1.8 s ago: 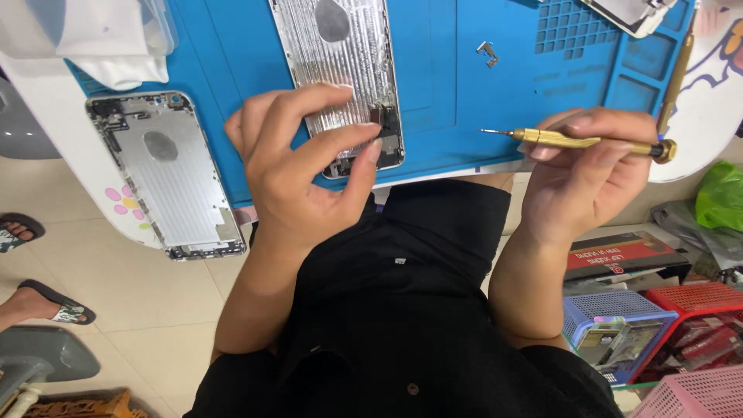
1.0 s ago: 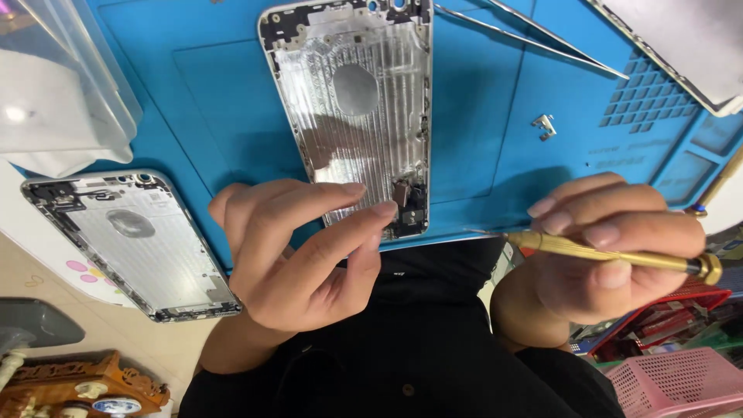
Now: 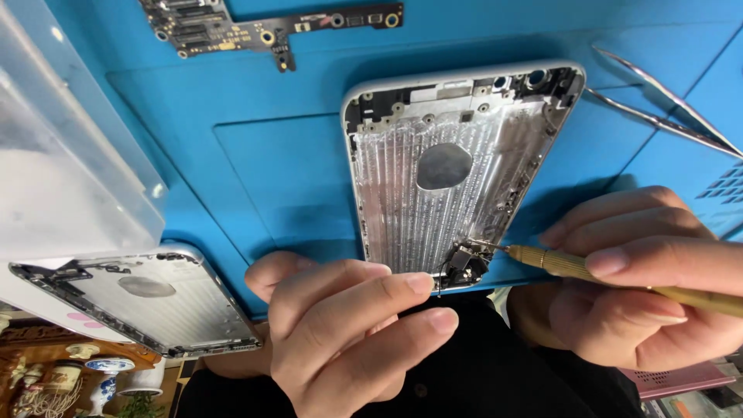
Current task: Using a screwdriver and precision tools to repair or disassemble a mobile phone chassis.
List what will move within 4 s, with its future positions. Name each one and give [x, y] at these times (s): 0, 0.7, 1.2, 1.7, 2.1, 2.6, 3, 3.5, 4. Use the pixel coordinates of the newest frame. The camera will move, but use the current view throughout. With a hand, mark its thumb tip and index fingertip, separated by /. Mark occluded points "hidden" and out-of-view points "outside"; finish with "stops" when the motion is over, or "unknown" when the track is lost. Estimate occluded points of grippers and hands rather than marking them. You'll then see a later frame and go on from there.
gold precision screwdriver: [627, 279] [697, 335] [645, 349] [640, 346] [640, 354] [641, 364] [641, 367] [692, 378] [582, 414]
left hand: [448, 335]/[449, 320] [461, 384]/[471, 388] [495, 403]/[477, 415] [486, 399]/outside [484, 395]/outside [481, 388]/outside [483, 387]/[473, 417] [473, 413]/outside [435, 353]/[476, 379]
right hand: [607, 295]/[624, 250] [728, 348]/[688, 314] [658, 360]/[644, 328] [651, 354]/[640, 328] [643, 361]/[639, 334] [638, 373]/[631, 340] [639, 376]/[636, 348] [718, 398]/[697, 360] outside/[548, 396]

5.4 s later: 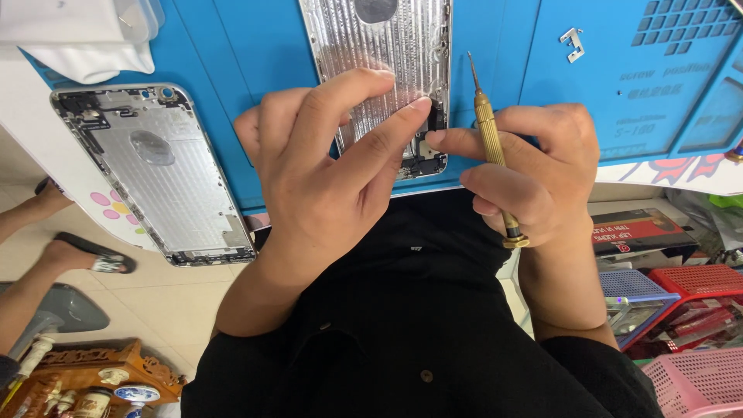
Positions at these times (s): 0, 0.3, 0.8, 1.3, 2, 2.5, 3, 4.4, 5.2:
gold precision screwdriver: [492, 151] [491, 148] [491, 150] [540, 170] [547, 199] [504, 187] [490, 186] [469, 210] [488, 192]
left hand: [409, 129]/[424, 102] [398, 128]/[427, 101] [406, 129]/[429, 102] [398, 125]/[427, 106] [400, 126]/[424, 106] [389, 127]/[415, 102] [384, 122]/[410, 102] [391, 138]/[407, 117] [393, 137]/[399, 119]
right hand: [449, 184]/[476, 171] [449, 175]/[475, 170] [446, 181]/[473, 169] [518, 216]/[510, 179] [601, 265]/[529, 175] [504, 238]/[484, 165] [480, 231]/[473, 166] [402, 228]/[436, 170] [470, 211]/[477, 189]

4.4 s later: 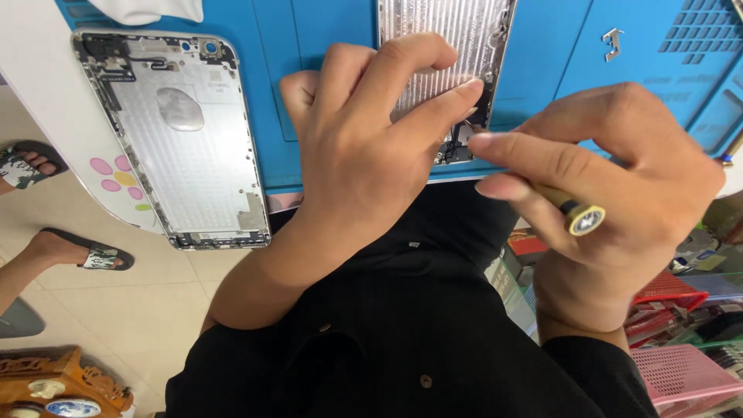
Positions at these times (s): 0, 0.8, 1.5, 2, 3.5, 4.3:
gold precision screwdriver: [540, 181] [546, 170] [538, 185] [539, 173] [718, 188] [698, 159]
left hand: [443, 116]/[469, 92] [444, 116]/[460, 94] [439, 121]/[460, 92] [440, 121]/[459, 92] [458, 127]/[464, 124] [467, 133]/[490, 120]
right hand: [469, 199]/[501, 144] [523, 190]/[536, 166] [499, 184]/[503, 145] [506, 190]/[540, 186] [711, 172]/[739, 174] [734, 137]/[709, 148]

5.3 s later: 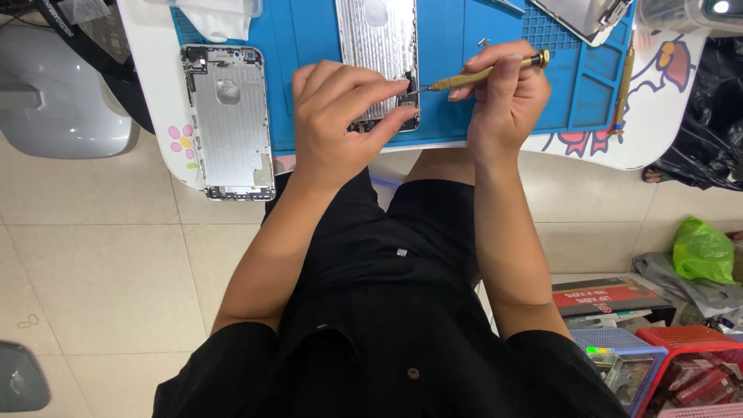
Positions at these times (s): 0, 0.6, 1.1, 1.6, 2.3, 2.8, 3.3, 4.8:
gold precision screwdriver: [485, 73] [482, 76] [479, 79] [479, 82] [479, 80] [478, 80] [478, 83] [508, 70]
left hand: [416, 111]/[402, 88] [407, 100]/[399, 98] [407, 102]/[399, 101] [410, 103]/[398, 102] [415, 111]/[399, 100] [407, 103]/[400, 100] [408, 102]/[402, 100] [390, 84]/[397, 69]
right hand: [514, 63]/[478, 66] [511, 64]/[477, 67] [501, 68]/[472, 72] [499, 71]/[472, 72] [499, 70]/[473, 72] [496, 70]/[472, 72] [498, 70]/[474, 74] [526, 62]/[511, 68]

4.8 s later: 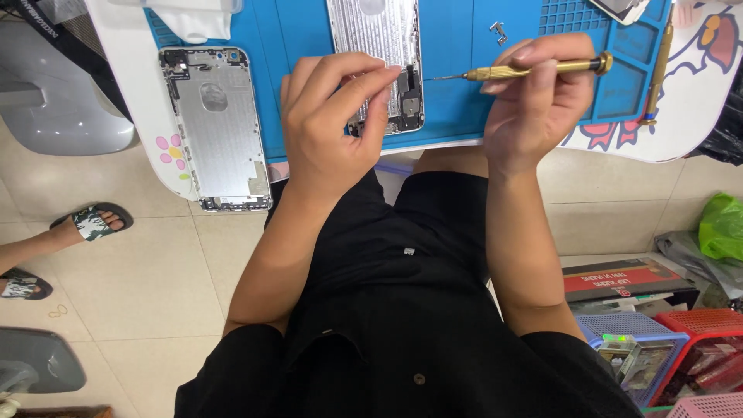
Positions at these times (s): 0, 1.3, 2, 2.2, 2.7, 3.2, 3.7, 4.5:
gold precision screwdriver: [525, 71] [501, 73] [499, 75] [497, 78] [491, 85] [499, 55] [500, 79] [494, 87]
left hand: [388, 89]/[395, 74] [399, 90]/[407, 60] [403, 90]/[406, 64] [402, 88]/[407, 63] [403, 89]/[408, 65] [401, 89]/[406, 62] [403, 85]/[405, 59] [406, 86]/[404, 61]
right hand: [546, 63]/[528, 67] [481, 68]/[497, 68] [480, 68]/[497, 70] [478, 73]/[498, 73] [467, 81]/[480, 81] [492, 47]/[493, 55] [462, 74]/[489, 73] [456, 84]/[485, 74]

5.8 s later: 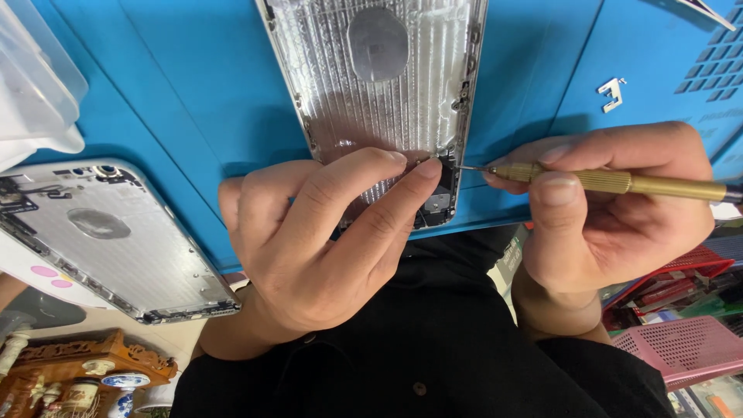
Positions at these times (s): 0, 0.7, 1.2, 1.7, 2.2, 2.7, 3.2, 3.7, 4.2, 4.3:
gold precision screwdriver: [609, 181] [610, 180] [618, 188] [607, 223] [557, 264] [550, 259] [561, 262] [568, 266] [562, 270] [559, 269]
left hand: [422, 186]/[431, 161] [425, 189]/[430, 164] [419, 189]/[432, 166] [422, 211]/[422, 214] [441, 250]/[430, 247] [451, 238]/[436, 232] [436, 230]/[443, 222] [454, 230]/[444, 217] [448, 233]/[447, 216] [446, 233]/[449, 216]
right hand: [553, 164]/[576, 161] [553, 158]/[578, 158] [558, 165]/[584, 161] [552, 201]/[590, 193] [500, 254]/[548, 232] [494, 234]/[534, 228] [506, 230]/[545, 232] [519, 236]/[559, 232] [503, 237]/[548, 234] [500, 237]/[544, 234]

